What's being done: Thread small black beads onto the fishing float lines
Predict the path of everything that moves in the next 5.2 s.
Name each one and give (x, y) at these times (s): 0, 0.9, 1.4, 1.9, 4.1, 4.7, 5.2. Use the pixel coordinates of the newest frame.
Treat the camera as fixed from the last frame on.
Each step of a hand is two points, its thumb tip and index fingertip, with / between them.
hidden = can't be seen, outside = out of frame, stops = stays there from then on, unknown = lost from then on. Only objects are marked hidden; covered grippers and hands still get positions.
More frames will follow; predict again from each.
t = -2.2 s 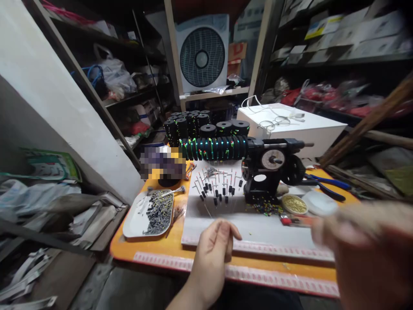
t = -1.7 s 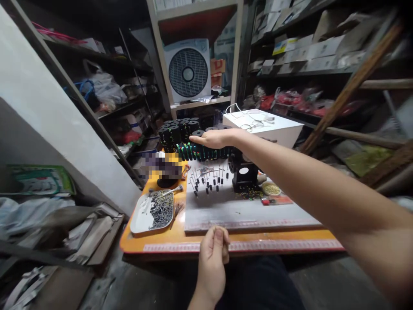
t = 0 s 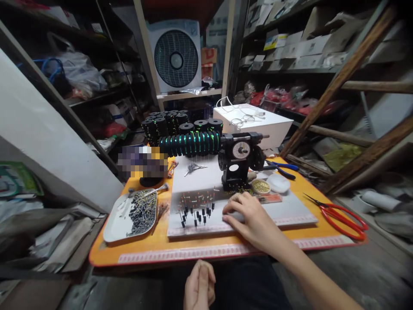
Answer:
bunch of fishing lines with black fittings: (196, 213) (194, 206) (196, 184) stops
single fishing line with black sleeve: (213, 207) (216, 207) (217, 209) (217, 210) (209, 197) (218, 204) (216, 204)
left hand: (202, 264)/(211, 283) (201, 249)/(209, 267) (208, 256)/(207, 234) (211, 274)/(226, 281) (176, 239)/(174, 237) (195, 249)/(198, 255) (197, 252)/(200, 254)
right hand: (226, 212)/(229, 212) (217, 224)/(215, 231) (220, 264)/(212, 268) (254, 231)/(247, 209) (203, 246)/(199, 248) (211, 255)/(209, 268) (214, 258)/(213, 274)

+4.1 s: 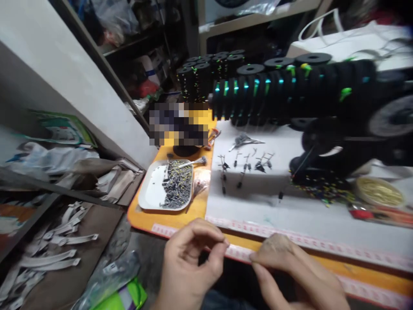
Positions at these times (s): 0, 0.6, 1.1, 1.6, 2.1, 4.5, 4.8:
single fishing line with black sleeve: (281, 195) (308, 215) (303, 214) (300, 213) (302, 213) hidden (311, 211)
small brass swivel: hidden hidden hidden hidden hidden (379, 290) outside
left hand: (221, 241)/(219, 241) (262, 283)/(261, 287) (266, 292)/(268, 292) (271, 296)/(273, 296) (276, 298)/(273, 294) unknown
right hand: (260, 260)/(256, 267) (285, 297)/outside (294, 307)/outside (299, 306)/outside (296, 304)/outside (385, 291)/(372, 269) outside

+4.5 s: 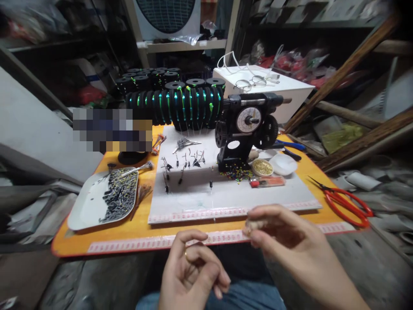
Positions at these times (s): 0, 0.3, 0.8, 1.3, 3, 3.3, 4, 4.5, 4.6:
single fishing line with black sleeve: hidden (213, 188) (209, 191) (207, 192) (205, 192) (204, 190) (206, 192) (216, 199) (213, 200)
small brass swivel: (248, 227) (228, 263) (223, 268) (221, 266) (214, 286) (217, 279) (221, 266) (223, 259) (222, 260)
right hand: (249, 226)/(248, 216) (226, 262)/(232, 260) (226, 265)/(230, 265) (221, 266)/(219, 251) unknown

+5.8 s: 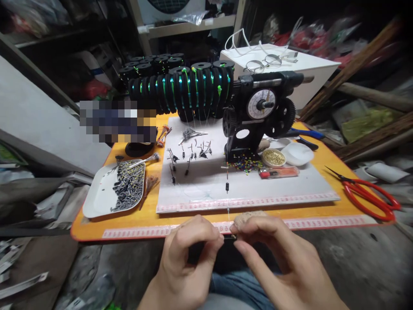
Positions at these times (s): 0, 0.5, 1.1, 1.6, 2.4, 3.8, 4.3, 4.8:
single fishing line with black sleeve: (227, 187) (232, 193) (216, 198) (203, 198) (199, 191) (210, 196) (205, 193) (211, 197)
small brass swivel: (234, 237) (237, 235) (241, 232) (225, 228) hidden hidden (220, 212) (216, 214)
left hand: (213, 245)/(218, 238) (228, 242)/(243, 230) (229, 234)/(245, 238) (212, 228)/(225, 237) (211, 214)/(220, 216) (219, 219)/(223, 228) (211, 215)/(219, 223) (218, 213)/(216, 221)
right hand: (244, 242)/(240, 236) (262, 250)/(266, 258) (249, 233)/(256, 235) (254, 252)/(229, 238) (252, 228)/(245, 223) (231, 231)/(228, 242) (229, 217)/(222, 222) (228, 217)/(221, 214)

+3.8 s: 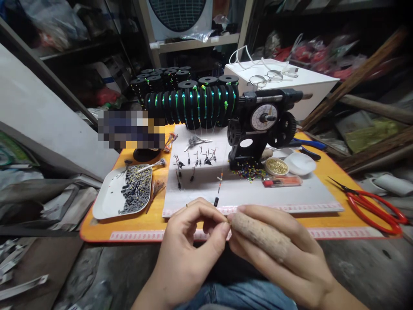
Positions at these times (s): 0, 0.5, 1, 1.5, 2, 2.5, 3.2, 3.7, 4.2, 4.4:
single fishing line with black sleeve: (216, 201) (211, 199) (218, 202) (217, 200) (216, 197) (217, 198) (231, 203) (211, 190) (215, 181) (225, 179)
small brass swivel: hidden (226, 217) (223, 219) (226, 223) (229, 227) (230, 233) (228, 224) (227, 220) hidden hidden
left hand: (225, 224)/(229, 233) (217, 221)/(225, 228) (225, 218)/(222, 226) (217, 225)/(219, 228) (219, 228)/(227, 230) (223, 228)/(227, 237) (228, 229)/(229, 234) (214, 222)/(227, 217) (211, 208)/(216, 211) (209, 209)/(215, 212)
right hand: (237, 237)/(234, 247) (235, 223)/(228, 226) (233, 223)/(227, 219) (239, 224)/(235, 226) (237, 228)/(234, 232) (236, 230)/(231, 236) (242, 234)/(230, 231) (235, 220)/(231, 222) (235, 206)/(231, 208) (233, 207)/(229, 207)

